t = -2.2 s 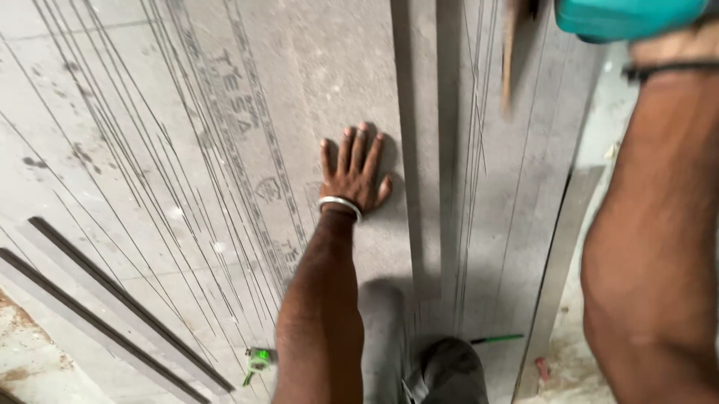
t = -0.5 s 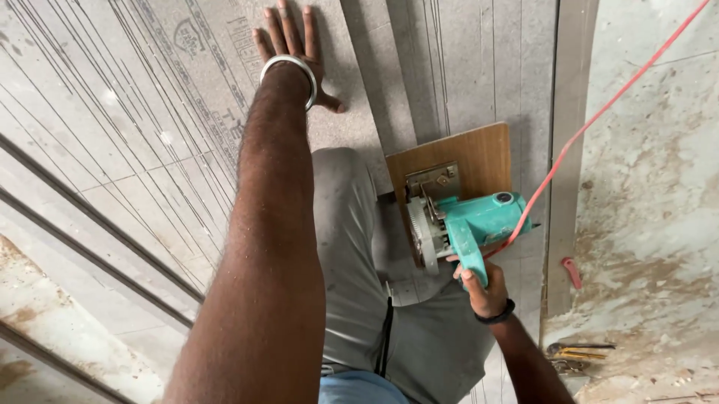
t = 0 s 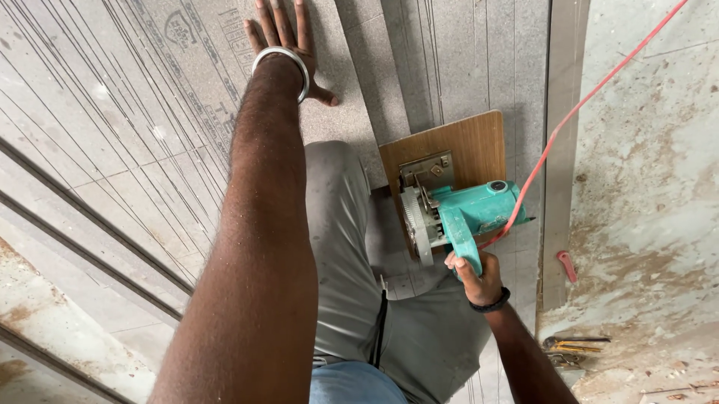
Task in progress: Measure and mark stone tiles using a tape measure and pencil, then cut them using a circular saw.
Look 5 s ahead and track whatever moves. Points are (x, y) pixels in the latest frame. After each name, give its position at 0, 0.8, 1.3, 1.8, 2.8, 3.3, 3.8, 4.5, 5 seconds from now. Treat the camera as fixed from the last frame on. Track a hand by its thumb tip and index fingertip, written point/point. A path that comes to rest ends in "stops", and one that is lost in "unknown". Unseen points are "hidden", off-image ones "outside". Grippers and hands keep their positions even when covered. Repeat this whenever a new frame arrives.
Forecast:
teal circular saw with wooden base: (455, 205) (452, 191) (451, 186) (451, 178) (451, 142) (446, 112) (445, 79) (440, 31) outside
right hand: (461, 260)/(452, 262) (457, 246)/(449, 252) (457, 240)/(448, 246) (458, 233)/(447, 241) (454, 197)/(444, 209) (451, 169)/(440, 186) (449, 135)/(438, 155) (442, 82)/(434, 114) (433, 11)/(424, 54)

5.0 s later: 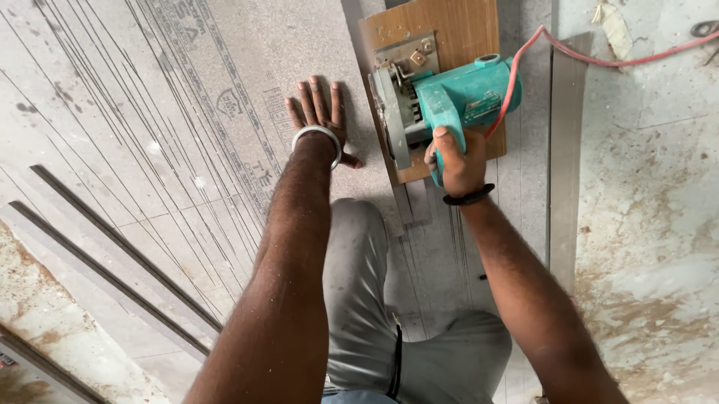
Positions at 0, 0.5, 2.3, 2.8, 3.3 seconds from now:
teal circular saw with wooden base: (440, 95) (423, 18) hidden outside outside
left hand: (362, 170)/(333, 83) (361, 168)/(335, 85) (338, 127)/(347, 62) (340, 139)/(348, 64) (360, 133)/(344, 47)
right hand: (442, 129)/(433, 153) (426, 49)/(422, 83) unknown

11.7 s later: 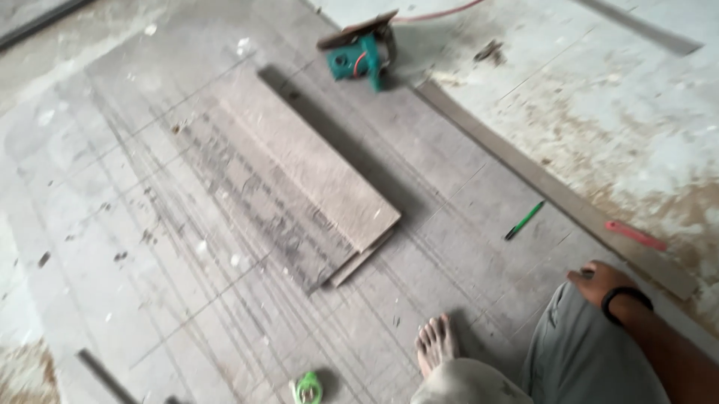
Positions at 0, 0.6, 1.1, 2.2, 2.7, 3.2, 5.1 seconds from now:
narrow plain grey tile: (309, 157) (309, 157) (309, 157) (364, 239) (318, 202) (314, 181) (174, 328)
green tape measure: (307, 388) (273, 392) outside outside hidden hidden hidden
green pencil: (525, 220) (525, 220) (525, 220) (437, 317) (412, 304) (409, 291) (415, 349)
right hand: (566, 273)/(584, 271) (563, 295)/(580, 297) (584, 350)/(602, 347) (417, 280)/(419, 284) (396, 264)/(399, 273) (389, 253)/(388, 261) (393, 331)/(396, 340)

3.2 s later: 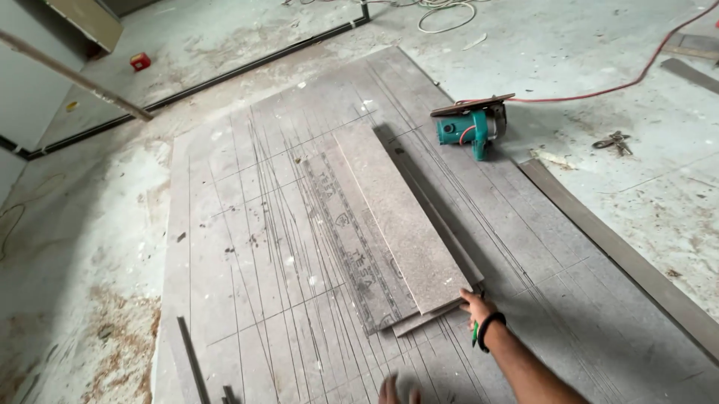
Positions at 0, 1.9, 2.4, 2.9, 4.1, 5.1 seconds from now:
narrow plain grey tile: (399, 213) (270, 311) stops
wide grey tile with TESA print: (351, 236) (351, 236) (351, 236) (356, 267) (353, 282) (343, 350)
small grey tile slab: (416, 323) (416, 323) (416, 323) (416, 323) (365, 330) outside
green pencil: (475, 331) (471, 382) (472, 345) (447, 319) (426, 345) outside
right hand: (459, 290)/(458, 299) (452, 363)/(455, 375) (461, 340)/(462, 344) (440, 325)/(449, 332) (424, 345)/(436, 346) outside

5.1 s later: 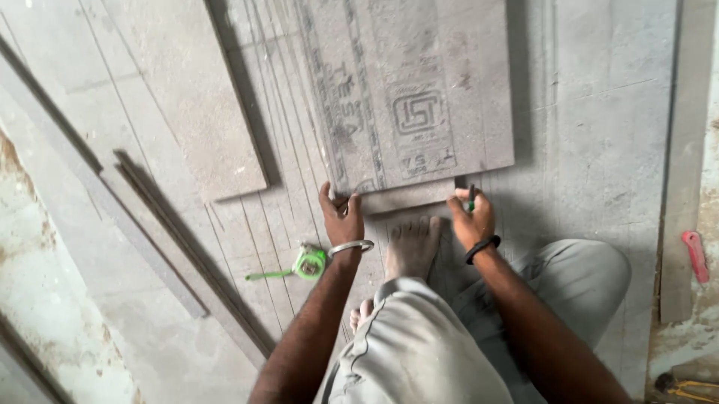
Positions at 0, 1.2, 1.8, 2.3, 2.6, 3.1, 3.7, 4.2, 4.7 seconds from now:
wide grey tile with TESA print: (410, 84) (436, 97) stops
small grey tile slab: (409, 196) (450, 181) stops
green tape measure: (310, 263) (426, 186) (394, 170) stops
green pencil: (471, 202) (556, 188) (550, 153) (554, 167) (547, 170) stops
left hand: (355, 193)/(328, 182) (434, 196)/(430, 170) (406, 172)/(407, 164) (400, 172)/(403, 164) (402, 173)/(404, 162) stops
right hand: (453, 194)/(460, 189) (546, 161)/(541, 162) (527, 145)/(533, 144) (553, 149)/(532, 163) (520, 157)/(512, 155) (508, 161)/(505, 157) stops

